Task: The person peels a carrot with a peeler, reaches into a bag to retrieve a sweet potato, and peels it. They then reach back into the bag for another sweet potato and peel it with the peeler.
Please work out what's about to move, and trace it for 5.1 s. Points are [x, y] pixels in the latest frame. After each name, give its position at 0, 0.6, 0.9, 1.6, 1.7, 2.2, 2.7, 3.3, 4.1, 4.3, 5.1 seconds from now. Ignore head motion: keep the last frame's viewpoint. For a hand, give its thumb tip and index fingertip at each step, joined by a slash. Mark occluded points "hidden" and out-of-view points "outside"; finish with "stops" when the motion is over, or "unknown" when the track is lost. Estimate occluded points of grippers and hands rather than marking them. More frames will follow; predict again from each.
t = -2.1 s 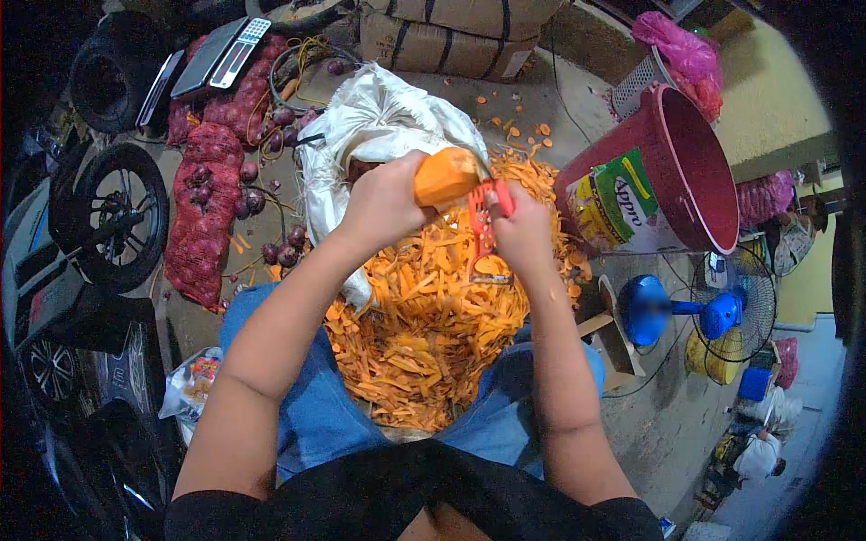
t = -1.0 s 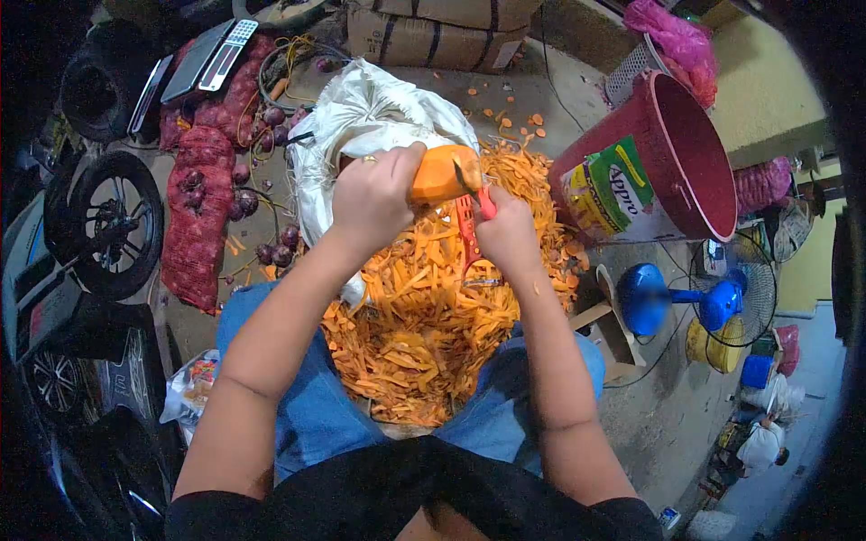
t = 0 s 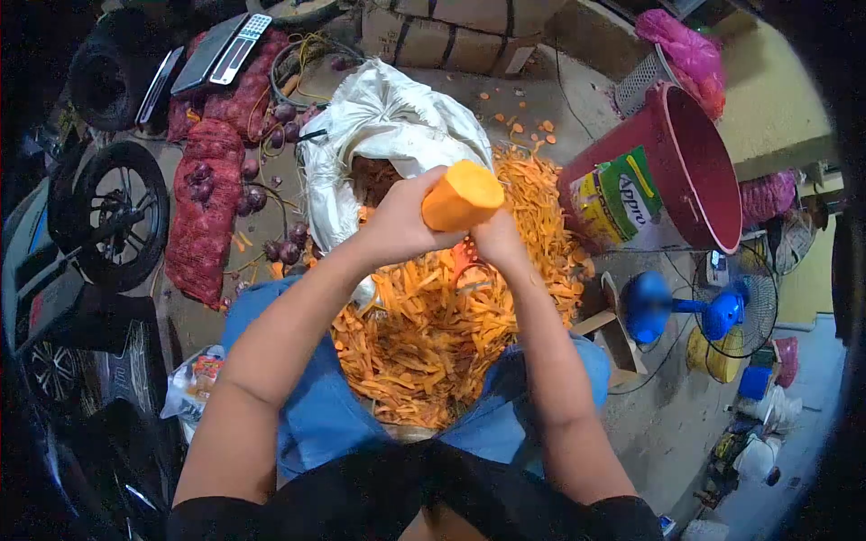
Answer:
peeled carrot: [460, 197] [463, 214] [471, 219] [471, 222] [471, 221] [474, 224] [469, 241] [764, 198] hidden hidden hidden
orange-red plastic peeler: [467, 257] [524, 234] [515, 244] [520, 243] [523, 246] [529, 248] [611, 214] [706, 259] [650, 210] [618, 197] [599, 197]
red-handled knife: [523, 203] [549, 204] [521, 202] [525, 202] [523, 204] [525, 208] [648, 202] [710, 273] [666, 218] [642, 195] [631, 177]
left hand: [466, 234]/[466, 183] [482, 233]/[488, 216] [479, 235]/[491, 228] [483, 243]/[492, 231] [484, 241]/[494, 229] [489, 247]/[486, 240] [449, 265]/[449, 244] [760, 163]/[784, 164] [377, 227]/[373, 223] [382, 198]/[375, 195] [380, 161]/[371, 161]
right hand: [469, 218]/[467, 218] [532, 204]/[535, 207] [530, 218]/[537, 214] [536, 220]/[541, 206] [533, 222]/[540, 208] [539, 224]/[545, 212] [631, 190]/[624, 196] [720, 253]/[716, 244] [667, 192]/[656, 192] [631, 171]/[622, 170] [609, 170]/[605, 173]

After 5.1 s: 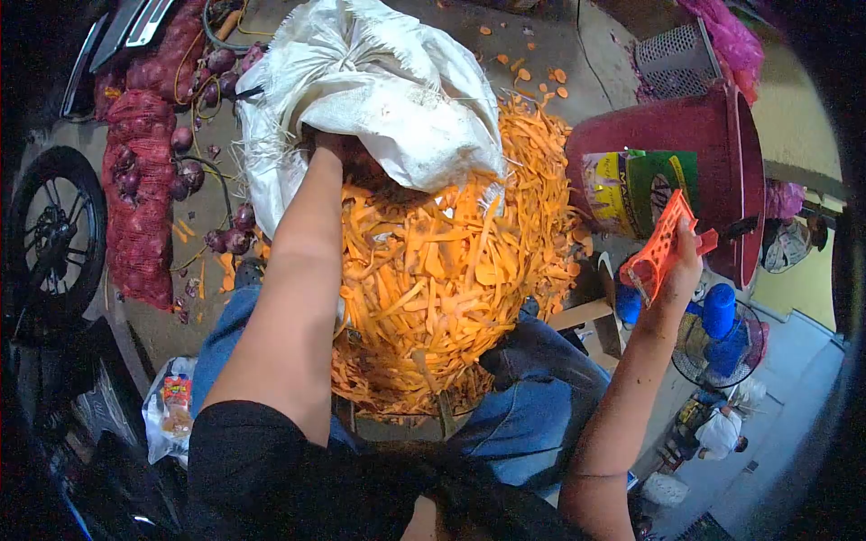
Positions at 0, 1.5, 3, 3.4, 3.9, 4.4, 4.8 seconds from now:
orange-red plastic peeler: [659, 249] [615, 298] [486, 342] [499, 334] [502, 322] [486, 358] [480, 373]
red-handled knife: [706, 241] [685, 265] [575, 220] [563, 272] [569, 244] [521, 308] [517, 322]
large forked unpeeled carrot: hidden [477, 310] [538, 320] [546, 294] [520, 258] [512, 269] [527, 266]
left hand: [343, 117]/[331, 115] [454, 387]/[458, 261] [496, 383]/[489, 280] [494, 382]/[489, 241] [500, 293]/[483, 229] [480, 327]/[427, 207] [486, 319]/[443, 211]
right hand: [683, 220]/[673, 216] [649, 269]/[636, 260] [501, 282]/[489, 248] [520, 280]/[506, 240] [515, 275]/[501, 252] [497, 334]/[489, 316] [487, 347]/[477, 330]

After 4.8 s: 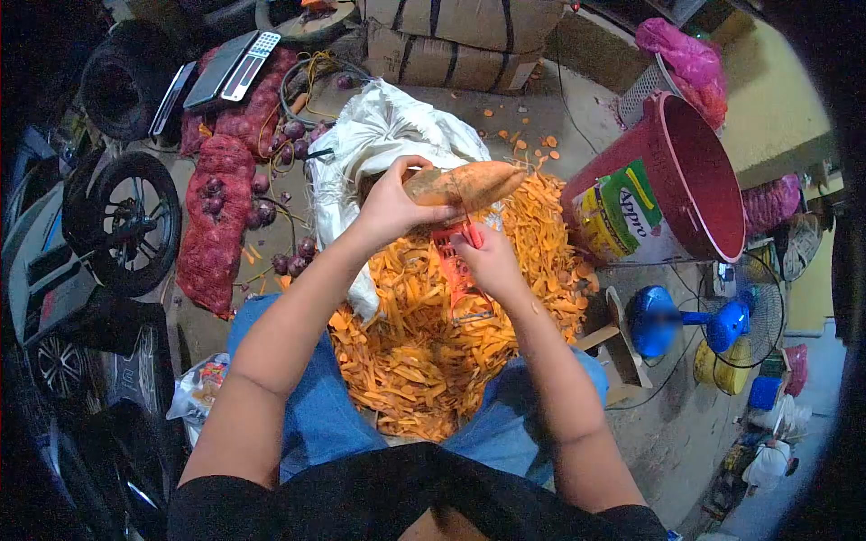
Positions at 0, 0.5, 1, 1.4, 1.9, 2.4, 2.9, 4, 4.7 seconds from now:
large forked unpeeled carrot: [464, 187] [468, 190] [466, 190] [457, 177] [469, 181] [473, 180] [468, 180] [478, 180] [479, 176]
left hand: [447, 212]/[424, 166] [450, 210]/[444, 177] [450, 236]/[436, 175] [443, 222]/[425, 159] [457, 229]/[433, 162] [459, 227]/[439, 157] [453, 226]/[439, 154] [459, 219]/[460, 155] [456, 212]/[460, 157]
right hand: [454, 240]/[451, 237] [460, 234]/[457, 233] [468, 237]/[466, 229] [459, 235]/[463, 238] [465, 239]/[459, 230] [469, 239]/[462, 234] [467, 246]/[460, 245] [469, 242]/[466, 252] [462, 241]/[457, 248]

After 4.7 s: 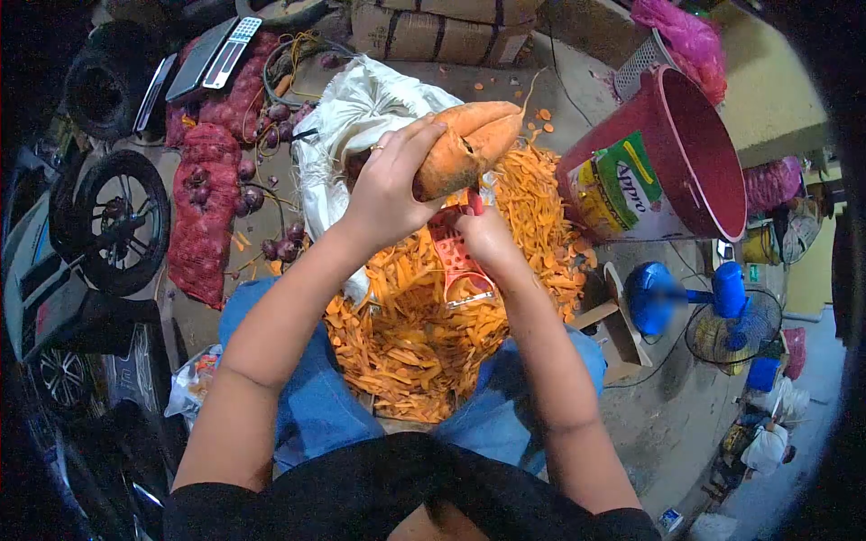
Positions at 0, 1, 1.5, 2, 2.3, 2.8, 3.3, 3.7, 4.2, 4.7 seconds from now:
orange-red plastic peeler: [456, 257] [444, 245] [439, 247] [443, 247] [450, 249] [467, 252] [472, 261] [464, 250] [505, 205] [487, 190]
red-handled knife: [475, 197] [463, 201] [458, 202] [457, 195] [455, 194] [457, 197] [457, 201] [454, 193] [556, 160] [533, 151]
large forked unpeeled carrot: [464, 147] [454, 163] [452, 164] [450, 161] [447, 155] [454, 168] [454, 169] [448, 162] [457, 166] [450, 181]
left hand: [441, 188]/[442, 127] [442, 205]/[426, 139] [438, 209]/[424, 137] [437, 198]/[422, 141] [434, 180]/[421, 146] [436, 186]/[439, 180] [428, 190]/[433, 167] [428, 178]/[432, 165] [421, 191]/[435, 137] [438, 217]/[437, 157]
right hand: [451, 218]/[445, 226] [449, 208]/[445, 199] [441, 210]/[436, 192] [445, 202]/[452, 204] [455, 213]/[463, 221] [479, 221]/[483, 225] [448, 228]/[459, 242] [455, 225]/[461, 226] [524, 162]/[504, 159] [505, 148]/[490, 155]

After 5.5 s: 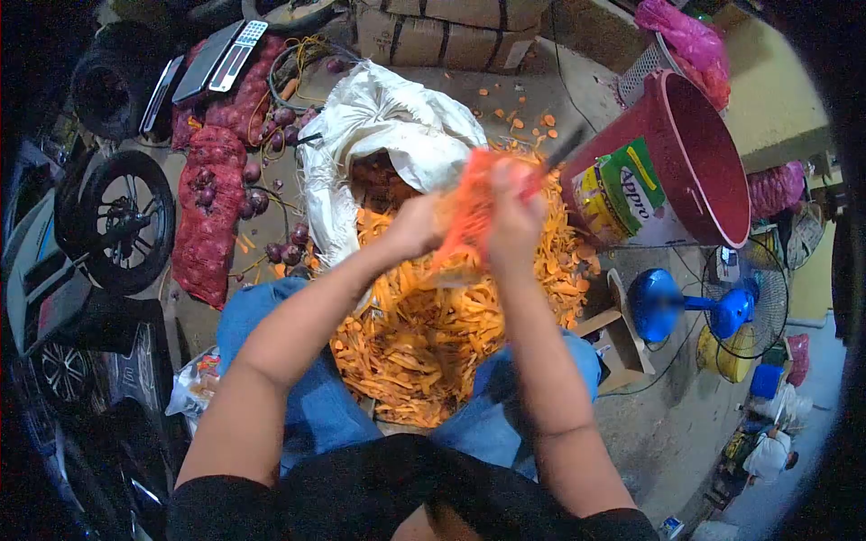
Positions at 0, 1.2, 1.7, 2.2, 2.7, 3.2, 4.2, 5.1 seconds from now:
orange-red plastic peeler: [468, 214] [545, 191] [544, 190] [540, 191] [572, 191] [505, 216] [454, 254] hidden
red-handled knife: [544, 169] [591, 163] [595, 166] [589, 165] [622, 169] [538, 166] [470, 203] hidden
large forked unpeeled carrot: [444, 216] [448, 194] [442, 183] [442, 174] [393, 117] [437, 153] [450, 176] [451, 219]
left hand: [461, 235]/[448, 195] [398, 175]/[447, 182] [419, 205]/[439, 176] [403, 180]/[442, 172] [336, 122]/[396, 118] [434, 200]/[416, 138] [446, 221]/[439, 156] [461, 235]/[454, 175]
right hand: [501, 165]/[493, 178] [569, 151]/[556, 154] [571, 154]/[562, 159] [565, 154]/[554, 158] [597, 157]/[591, 165] [513, 170]/[506, 178] [457, 215]/[451, 210] [453, 198]/[438, 189]

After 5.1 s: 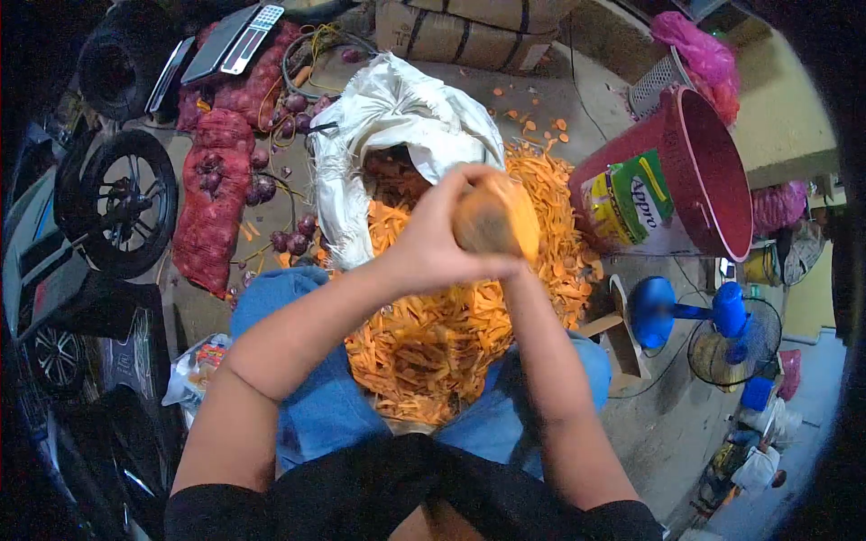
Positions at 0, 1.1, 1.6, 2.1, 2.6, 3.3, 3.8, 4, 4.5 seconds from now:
orange-red plastic peeler: hidden [553, 178] [544, 177] [533, 179] [558, 184] [544, 188] [562, 183] [551, 183] [526, 195]
large forked unpeeled carrot: [495, 219] [494, 238] [491, 243] [490, 236] [487, 208] [501, 235] [499, 263] [489, 233] [487, 237]
left hand: [505, 236]/[501, 176] [477, 194]/[499, 208] [472, 201]/[489, 210] [471, 196]/[485, 207] [491, 251]/[485, 180] [508, 279]/[504, 203] [493, 304]/[502, 227] [489, 280]/[491, 208] [485, 279]/[484, 218]
right hand: [482, 197]/[467, 187] [586, 161]/[571, 169] [580, 153]/[565, 164] [566, 158]/[556, 172] [588, 159]/[571, 164] [566, 166]/[556, 181] [582, 163]/[568, 178] [579, 162]/[565, 172] [564, 162]/[552, 174]

